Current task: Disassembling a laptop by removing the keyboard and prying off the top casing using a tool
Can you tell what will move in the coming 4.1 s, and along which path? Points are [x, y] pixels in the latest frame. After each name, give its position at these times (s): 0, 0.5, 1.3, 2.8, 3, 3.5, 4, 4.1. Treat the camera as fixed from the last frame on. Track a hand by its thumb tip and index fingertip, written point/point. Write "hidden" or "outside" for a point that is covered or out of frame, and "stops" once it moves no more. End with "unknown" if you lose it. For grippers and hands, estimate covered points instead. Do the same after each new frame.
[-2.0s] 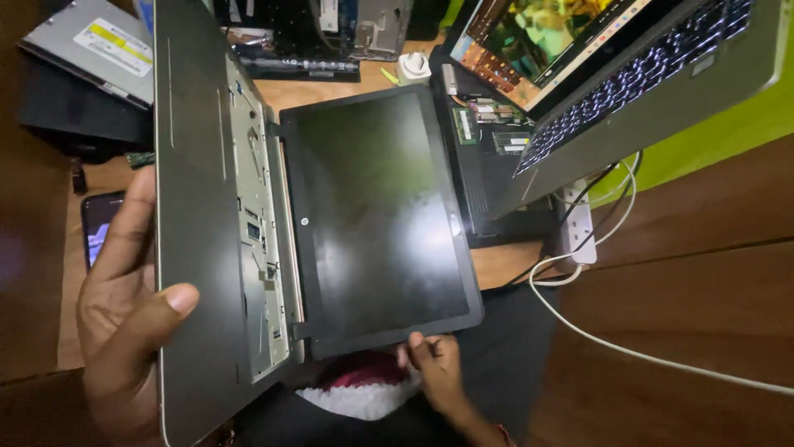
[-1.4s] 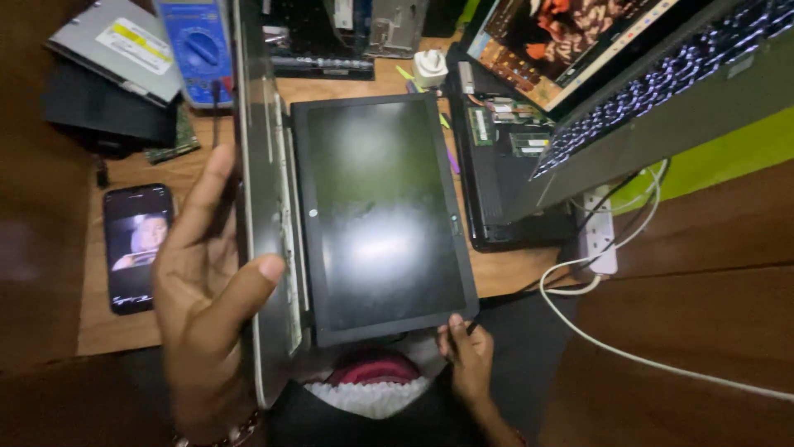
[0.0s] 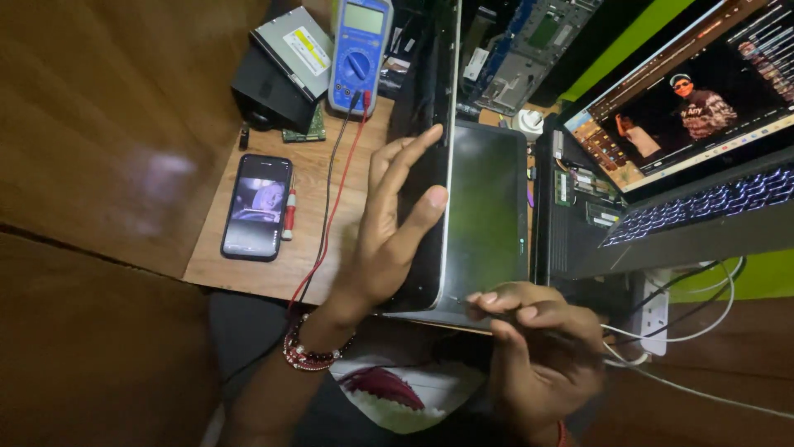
grey HP laptop without keyboard: [444, 180] [449, 173] [447, 173] [459, 174] [462, 172] [457, 170] [450, 171] [450, 172]
thin black pry tool: [546, 318] [533, 307] [529, 215] [552, 296] [562, 303] [634, 226] [520, 134] [504, 125]
left hand: [437, 192]/[435, 133] [437, 189]/[432, 133] [439, 239]/[440, 143] [423, 307]/[446, 156] [417, 306]/[447, 156] [419, 308]/[442, 156] stops
right hand: [503, 320]/[527, 320] [502, 311]/[521, 301] [470, 259]/[471, 250] [479, 297]/[476, 297] [494, 296]/[491, 300] [543, 217]/[562, 212] [483, 134]/[474, 142] [469, 133]/[463, 137]

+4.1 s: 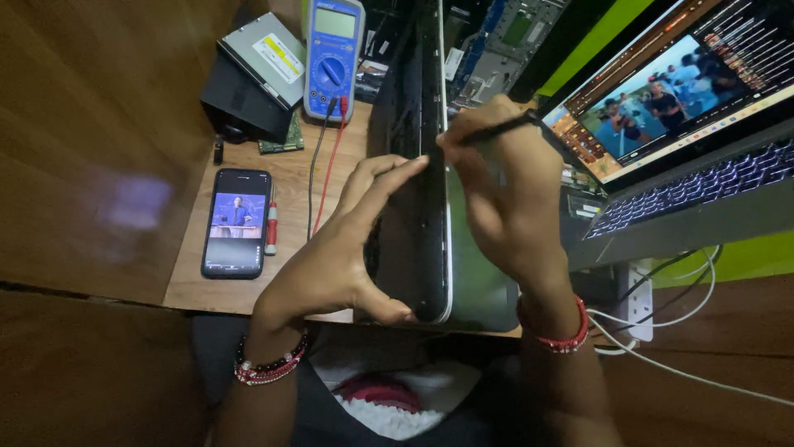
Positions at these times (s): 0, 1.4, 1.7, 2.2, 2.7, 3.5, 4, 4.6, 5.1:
thin black pry tool: [490, 130] [492, 46] [488, 37] [495, 36] [483, 37] [479, 23] [460, 24] [496, 39] [503, 64]
right hand: [455, 141]/[449, 145] [448, 78]/[451, 79] [452, 65]/[456, 65] [459, 63]/[465, 58] [462, 56]/[466, 48] [457, 44]/[458, 42] [437, 48]/[441, 49] [451, 72]/[454, 65] [462, 78]/[467, 73]

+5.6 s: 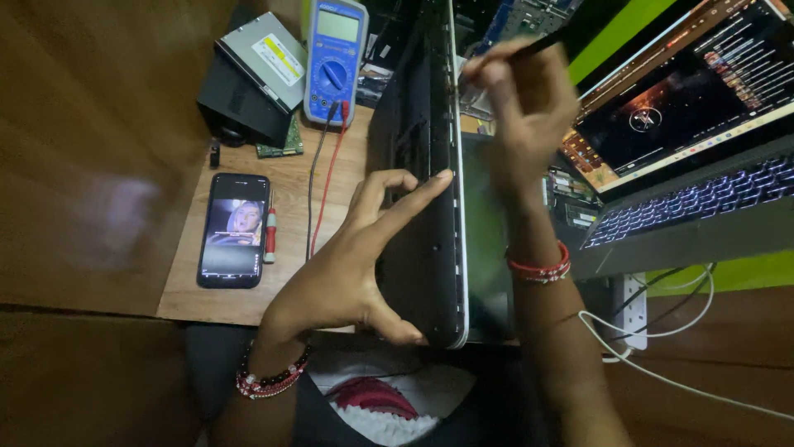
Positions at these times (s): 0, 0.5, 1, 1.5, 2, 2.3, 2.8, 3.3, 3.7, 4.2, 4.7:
grey HP laptop without keyboard: [449, 191] [439, 196] [437, 196] [435, 197] [437, 196] [437, 197] [437, 194] [436, 192] [435, 193] [433, 182] [440, 174]
thin black pry tool: [527, 51] hidden hidden hidden hidden hidden hidden hidden [465, 15] [510, 17] [539, 29]
left hand: [424, 350]/[444, 179] [427, 353]/[444, 180] [422, 353]/[440, 178] [422, 356]/[439, 177] [419, 356]/[437, 178] [421, 357]/[439, 178] [420, 355]/[432, 172] [422, 355]/[430, 169] [425, 355]/[434, 174] [443, 351]/[445, 181] [464, 351]/[464, 183]
right hand: [490, 66]/[494, 56] outside outside outside outside outside outside [478, 3]/outside [471, 8]/[477, 5] [479, 39]/[491, 26] [513, 48]/[518, 38]

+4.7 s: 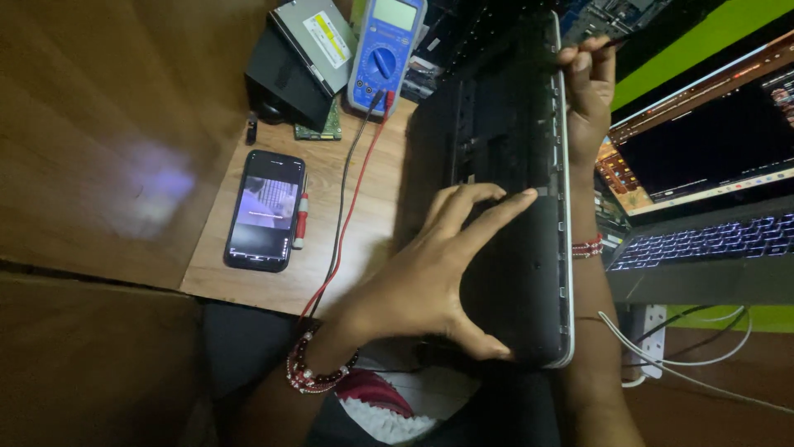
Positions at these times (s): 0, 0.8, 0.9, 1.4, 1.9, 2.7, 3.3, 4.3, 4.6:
grey HP laptop without keyboard: [506, 180] [521, 188] [526, 194] [538, 203] [534, 204] [533, 232] [517, 230] stops
thin black pry tool: [614, 41] [593, 276] [598, 279] [604, 239] [523, 332] [440, 428] [422, 409] [424, 390] [403, 382]
left hand: [508, 364]/[532, 192] [495, 357]/[524, 186] [498, 358]/[523, 187] [509, 357]/[537, 193] [505, 356]/[546, 220] [498, 359]/[531, 216] [493, 357]/[526, 212] stops
right hand: [582, 58]/[589, 47] [576, 287]/[555, 237] [584, 296]/[556, 240] [589, 273]/[534, 240] [585, 293]/[547, 235] [424, 407]/[435, 442] [409, 383]/[412, 402] [395, 383]/[395, 412] [394, 386]/[379, 401]

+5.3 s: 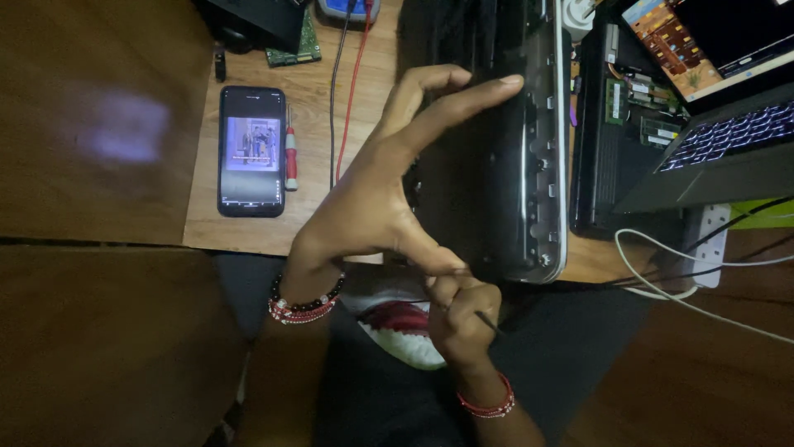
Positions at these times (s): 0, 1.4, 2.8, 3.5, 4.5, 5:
grey HP laptop without keyboard: [501, 124] [475, 148] [442, 153] [516, 33] [618, 11] outside
thin black pry tool: [478, 313] [567, 319] hidden [565, 255] [588, 271] [702, 346]
left hand: [476, 272]/[501, 87] [470, 289]/[456, 62] [261, 212]/[271, 117] [359, 211]/[362, 135] [405, 210]/[399, 167] [486, 184]/[481, 89]
right hand: [452, 289]/[461, 288] [562, 302]/[562, 286] [603, 264]/[582, 260] [555, 230]/[568, 216] [556, 265]/[592, 246] [625, 286]/[642, 270]

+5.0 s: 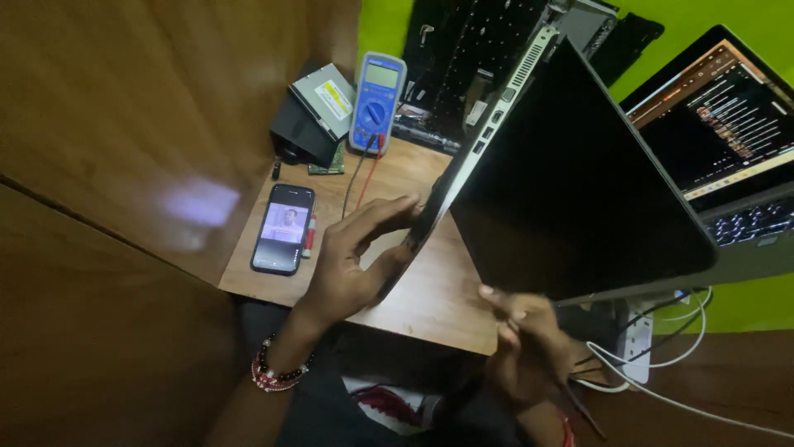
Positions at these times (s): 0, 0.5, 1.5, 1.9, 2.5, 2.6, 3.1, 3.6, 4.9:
grey HP laptop without keyboard: [515, 168] [512, 163] [511, 157] [511, 140] [520, 138] [513, 135] [510, 188] [536, 169] [504, 179]
thin black pry tool: [552, 370] [576, 315] [556, 231] [460, 275] [555, 196] [586, 173] [545, 87] [531, 145] [480, 313]
left hand: [414, 248]/[418, 202] [409, 247]/[420, 221] [413, 254]/[422, 225] [407, 256]/[420, 221] [410, 252]/[420, 228] [410, 251]/[419, 229] [414, 248]/[419, 232] [400, 248]/[395, 215] [411, 241]/[411, 211]
right hand: [508, 328]/[517, 317] [524, 285]/[538, 274] [451, 220]/[461, 217] [413, 220]/[426, 241] [471, 207]/[491, 199] [492, 185]/[510, 179] [478, 138]/[488, 133] [484, 161]/[481, 172] [430, 306]/[483, 244]

